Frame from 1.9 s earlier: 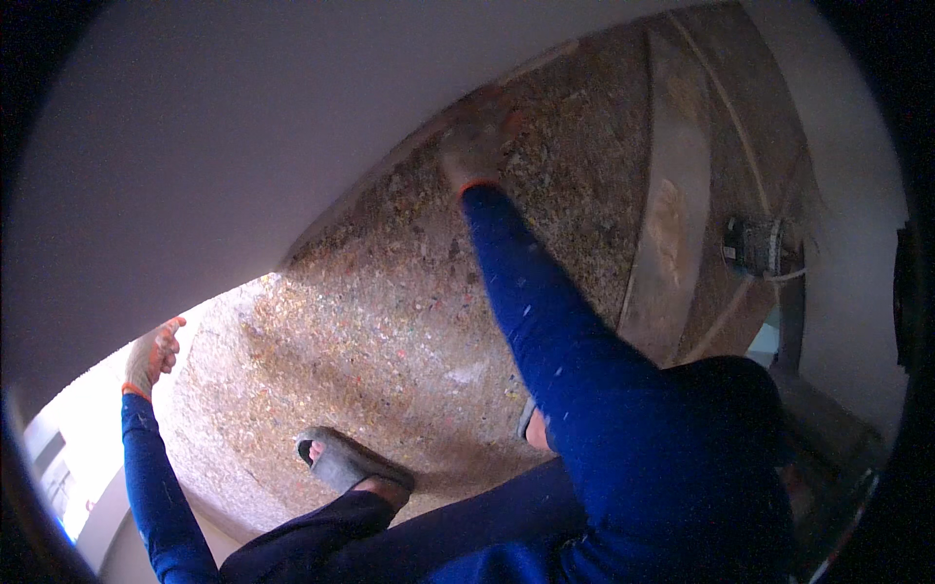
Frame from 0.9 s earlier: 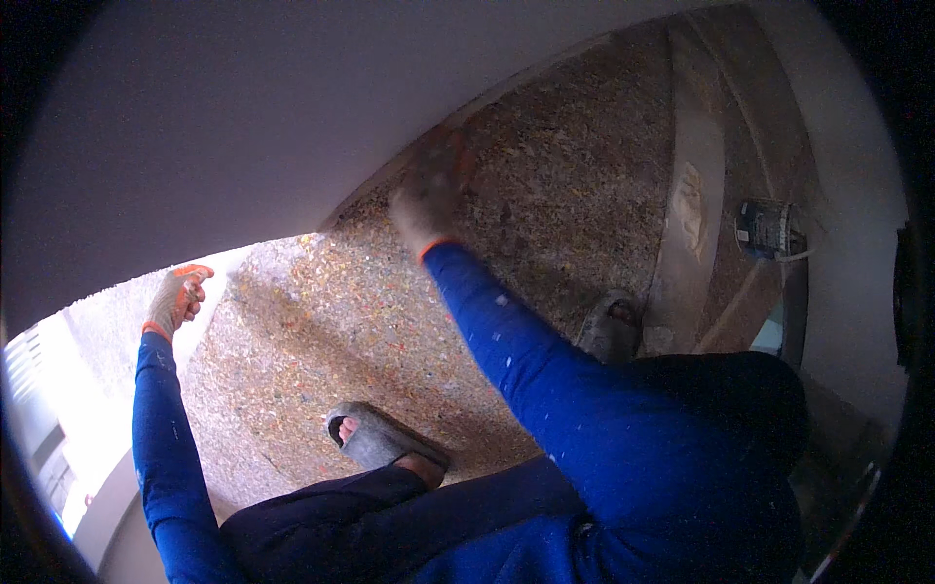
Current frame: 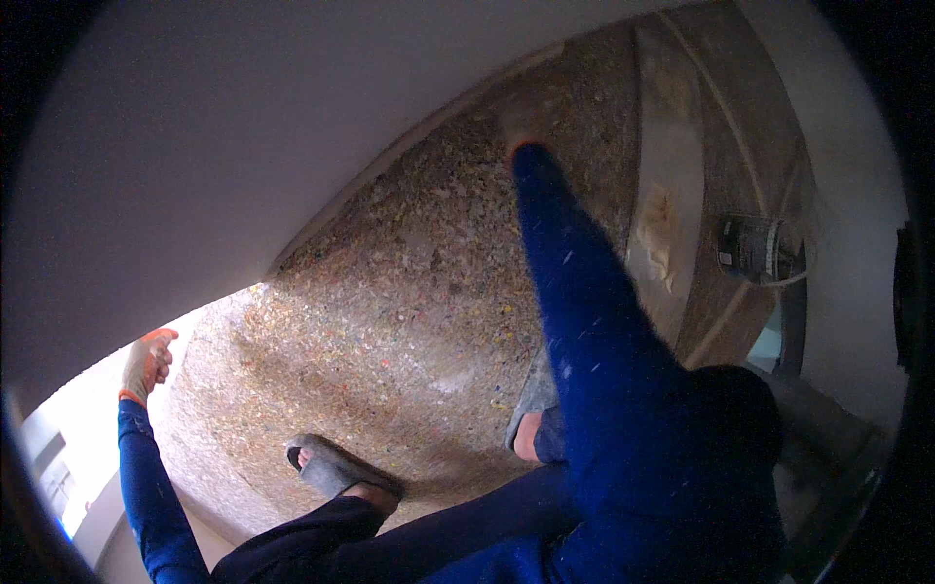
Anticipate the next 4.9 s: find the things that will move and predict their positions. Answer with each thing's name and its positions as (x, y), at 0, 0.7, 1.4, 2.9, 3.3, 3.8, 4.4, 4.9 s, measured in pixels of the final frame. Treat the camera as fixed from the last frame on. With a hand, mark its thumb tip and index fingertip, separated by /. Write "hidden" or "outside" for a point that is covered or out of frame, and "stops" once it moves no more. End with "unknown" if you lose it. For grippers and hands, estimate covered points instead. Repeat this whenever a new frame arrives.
putty knife with yellow and black handle: hidden hidden hidden hidden hidden (597, 385) (586, 396) (646, 382)
left hand: (167, 334)/(174, 341) (164, 294)/(176, 313) (172, 390)/(195, 408) (256, 407)/(268, 392) (334, 364)/(348, 379) (358, 316)/(371, 311) (648, 78)/(583, 69) (662, 44)/(618, 66)
right hand: (488, 96)/(511, 73) (421, 149)/(446, 115) (380, 197)/(402, 163) (290, 284)/(303, 249) (477, 308)/(483, 281) (667, 401)/(668, 391) (599, 417)/(605, 403) (628, 386)/(631, 371)

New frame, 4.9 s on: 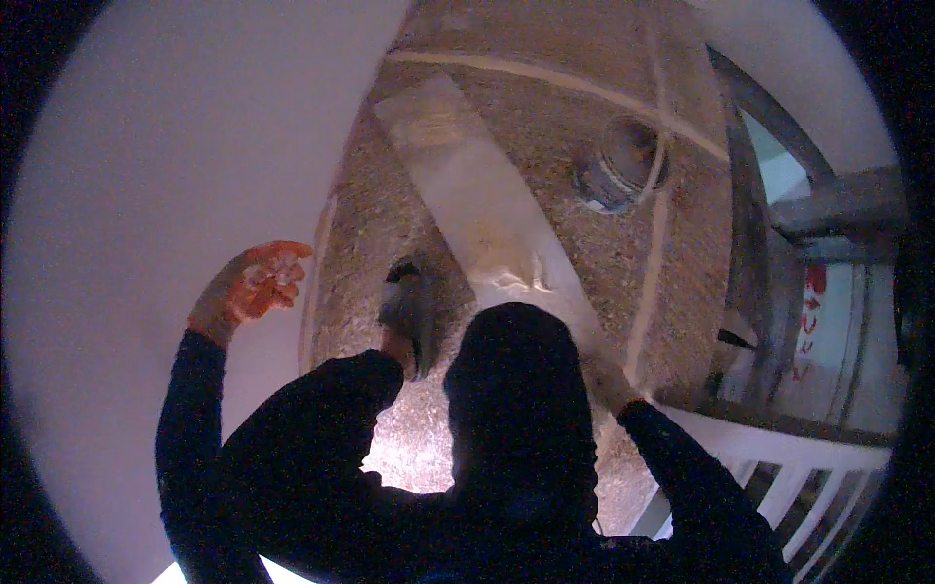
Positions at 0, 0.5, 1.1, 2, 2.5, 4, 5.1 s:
putty knife with yellow and black handle: (596, 362) (640, 313) (556, 261) (585, 296) (578, 319) (538, 305) hidden
left hand: (270, 263)/(302, 252) (406, 227)/(415, 208) (432, 191)/(439, 190) (457, 238)/(470, 234) (497, 265)/(505, 254) (507, 275)/(515, 267) (500, 275)/(511, 251)
right hand: (576, 378)/(576, 361) (652, 326)/(646, 334) (579, 296)/(580, 284) (607, 312)/(607, 315) (593, 333)/(594, 341) (546, 325)/(541, 331) (510, 280)/(522, 256)

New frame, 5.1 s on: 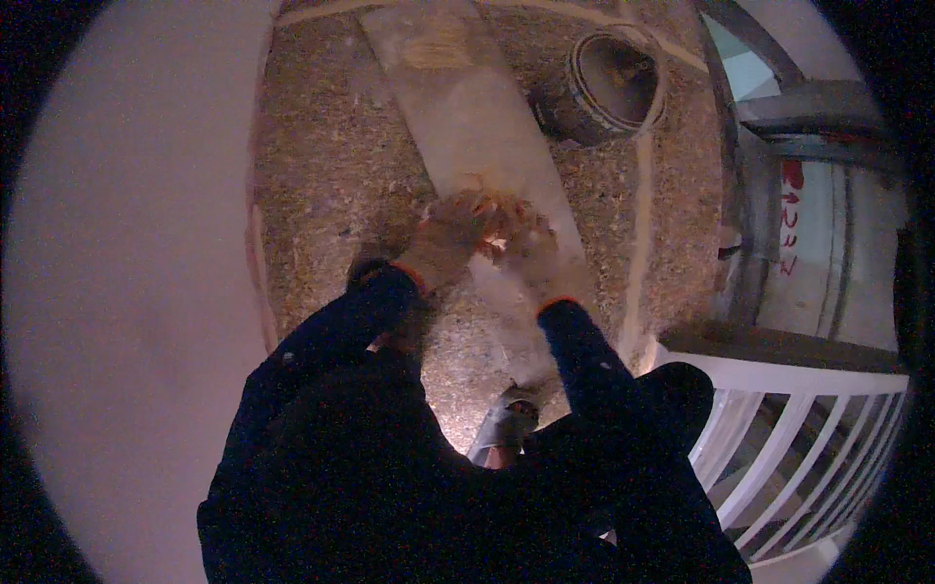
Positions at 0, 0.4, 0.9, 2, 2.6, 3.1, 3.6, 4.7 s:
lump of beige putty: hidden (499, 213) (504, 210) (539, 220) (509, 215) (644, 58) hidden hidden
left hand: (485, 233)/(494, 202) (481, 234)/(492, 201) (480, 237)/(490, 207) (497, 294)/(518, 262) (528, 219)/(531, 187) (434, 184)/(473, 177) (384, 217)/(431, 206) (552, 103)/(561, 116)
right hand: (500, 237)/(509, 206) (528, 227)/(522, 204) (516, 208)/(518, 190) (549, 204)/(551, 193) (522, 210)/(528, 176) (651, 50)/(643, 38) (600, 75)/(599, 75) (550, 144)/(551, 112)

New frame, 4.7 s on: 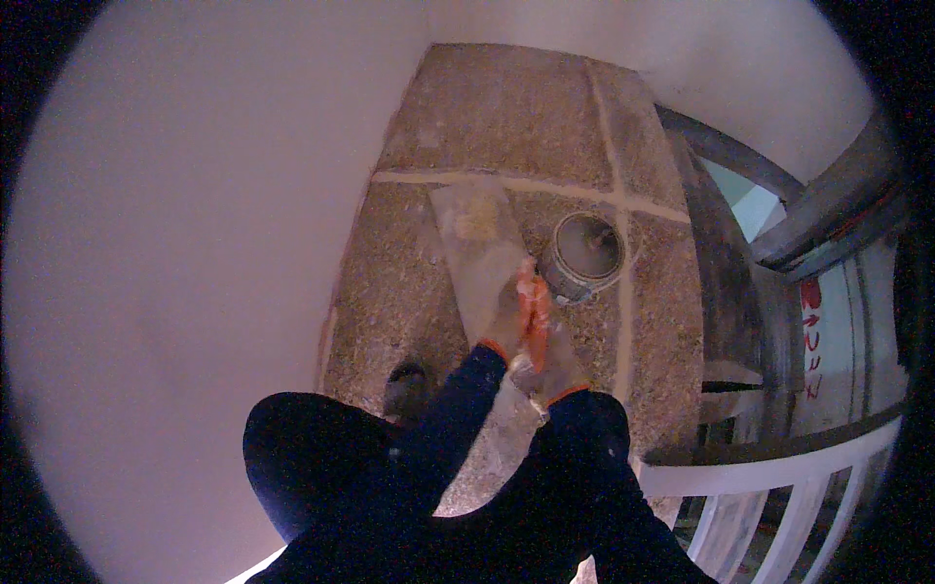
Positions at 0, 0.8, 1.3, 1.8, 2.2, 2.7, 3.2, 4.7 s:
lump of beige putty: hidden hidden hidden (476, 244) (384, 249) (375, 261) (377, 268) (427, 383)
left hand: (535, 276)/(545, 285) (475, 294)/(469, 276) (486, 285)/(510, 265) (455, 218)/(486, 221) (383, 230)/(403, 238) (363, 241)/(388, 245) (356, 243)/(381, 242) (405, 375)/(443, 367)
right hand: (533, 302)/(538, 282) (488, 286)/(462, 279) (539, 299)/(524, 292) (537, 190)/(537, 166) (537, 210)/(541, 202) (422, 222)/(406, 224) (434, 230)/(422, 231) (463, 360)/(457, 342)

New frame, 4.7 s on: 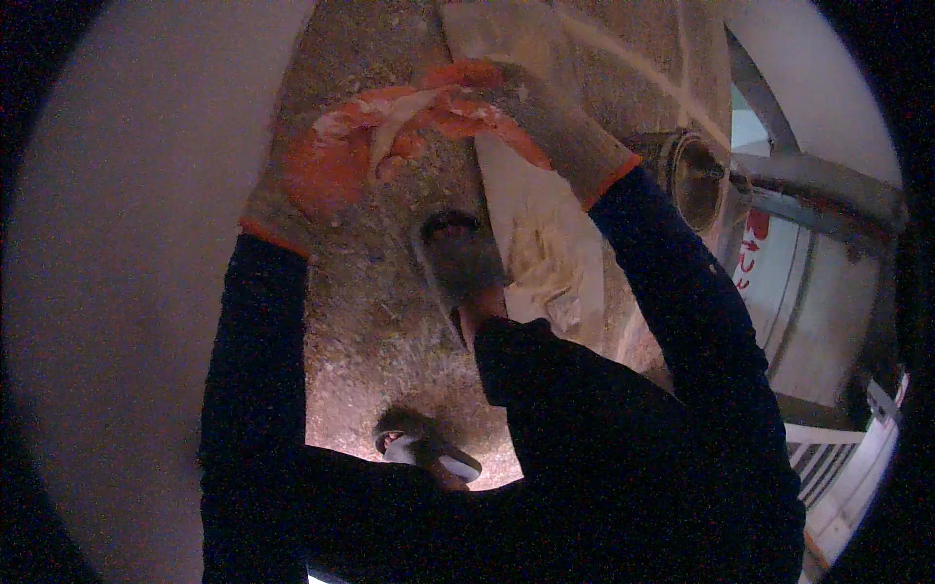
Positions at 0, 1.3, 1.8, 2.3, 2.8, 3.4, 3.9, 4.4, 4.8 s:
lump of beige putty: (392, 127) (359, 130) (357, 105) (349, 108) (356, 79) (353, 94) (348, 104) (351, 86) (345, 101)
left hand: (366, 104)/(421, 95) (359, 157)/(344, 134) (371, 150)/(361, 128) (366, 149)/(354, 129) (370, 124)/(360, 102) (365, 138)/(360, 111) (354, 153)/(354, 128) (359, 133)/(357, 115) (361, 138)/(356, 118)
right hand: (444, 93)/(427, 79) (402, 78)/(379, 73) (369, 61)/(371, 50) (371, 63)/(356, 50) (388, 93)/(375, 72) (372, 106)/(358, 87) (356, 83)/(347, 63) (373, 124)/(356, 108) (365, 102)/(353, 86)

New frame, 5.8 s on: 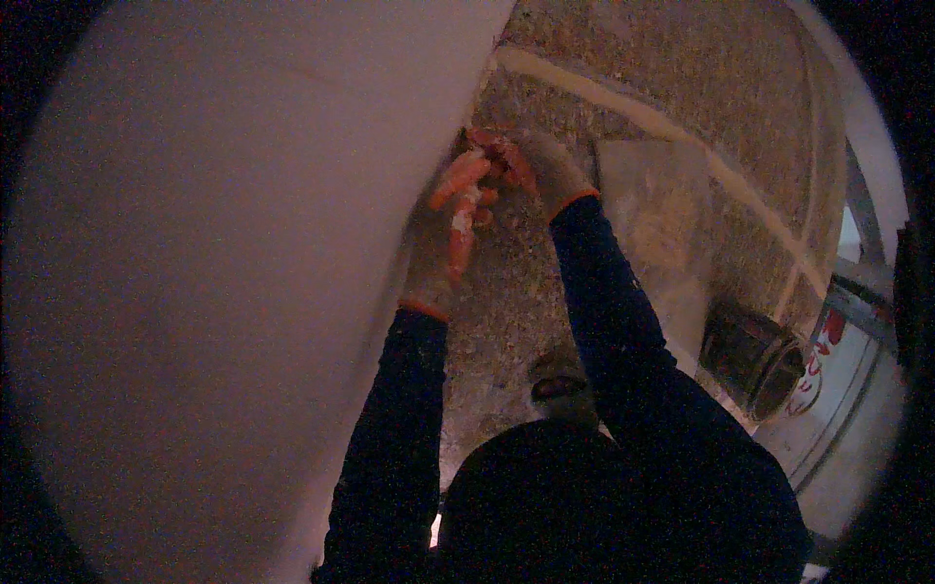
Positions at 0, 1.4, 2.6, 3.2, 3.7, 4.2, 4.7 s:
lump of beige putty: (470, 143) (460, 156) (469, 176) (461, 184) (465, 182) (459, 193) hidden
left hand: (469, 189)/(477, 161) (455, 210)/(456, 182) (464, 235)/(460, 206) (465, 239)/(455, 208) (461, 239)/(454, 209) (453, 220)/(446, 197) (447, 227)/(448, 216)
right hand: (485, 131)/(475, 138) (477, 119)/(481, 87) (499, 131)/(499, 95) (469, 176)/(469, 134) (484, 173)/(480, 137) (477, 175)/(470, 141) (465, 161)/(471, 129)

